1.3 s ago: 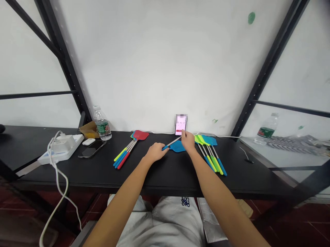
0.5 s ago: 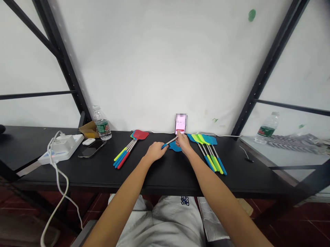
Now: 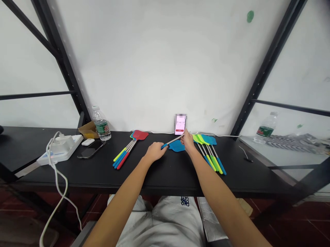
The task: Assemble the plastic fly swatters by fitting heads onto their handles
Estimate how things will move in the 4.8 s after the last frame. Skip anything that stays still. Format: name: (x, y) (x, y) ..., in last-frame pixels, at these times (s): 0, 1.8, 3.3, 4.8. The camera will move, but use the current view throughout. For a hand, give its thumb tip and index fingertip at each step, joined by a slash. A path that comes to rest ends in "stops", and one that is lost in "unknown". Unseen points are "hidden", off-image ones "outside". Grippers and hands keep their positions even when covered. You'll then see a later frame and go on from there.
telescopic metal rod: (174, 140) hidden (173, 158) (178, 136)
left hand: (167, 146)/(164, 151) (161, 147)/(159, 149) stops

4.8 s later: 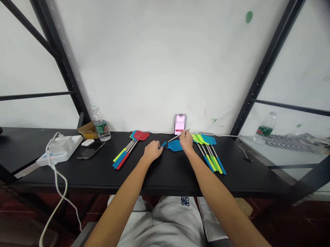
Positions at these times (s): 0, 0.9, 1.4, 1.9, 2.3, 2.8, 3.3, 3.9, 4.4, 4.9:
blue handle grip: (161, 146) (161, 147) (161, 148) (162, 147) (160, 146) (158, 147) (159, 147) (158, 148) (157, 150) (153, 157)
telescopic metal rod: (178, 136) (176, 137) (175, 138) (172, 140) (168, 138) (166, 137) (169, 138) (167, 138) (165, 138) (161, 138)

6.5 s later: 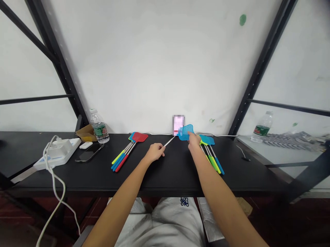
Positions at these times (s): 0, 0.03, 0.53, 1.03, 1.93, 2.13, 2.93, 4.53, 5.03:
blue fly swatter head: (186, 132) (186, 132) (184, 133) (184, 133) (188, 131) (188, 131) (187, 126) (185, 127) (185, 130)
right hand: (188, 132)/(189, 133) (188, 132)/(190, 133) (186, 132)/(189, 133) (186, 132)/(189, 132) (183, 132)/(185, 135) (181, 132)/(183, 136) (181, 128)/(183, 133) (178, 129)/(181, 134) (177, 132)/(181, 136)

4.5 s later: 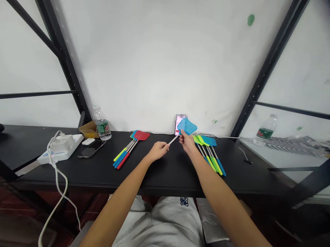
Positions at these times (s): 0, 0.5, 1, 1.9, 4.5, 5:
blue fly swatter head: (187, 127) (187, 130) (187, 131) (186, 131) (196, 130) (199, 130)

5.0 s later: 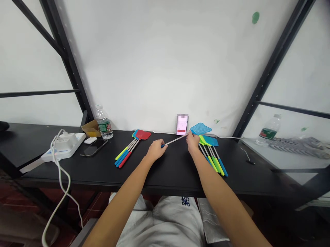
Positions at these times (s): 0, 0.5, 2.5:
blue fly swatter head: (201, 129) (205, 129) (192, 125)

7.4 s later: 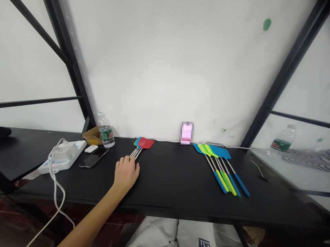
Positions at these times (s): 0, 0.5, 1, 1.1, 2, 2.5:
red fly swatter: (138, 154) (138, 154) (138, 157) (138, 157) (169, 159) (167, 158)
left hand: (137, 163)/(134, 163) (137, 163)/(134, 163) (134, 165)/(131, 165) (134, 165)/(131, 166) (154, 171)/(154, 171) (154, 168)/(154, 169)

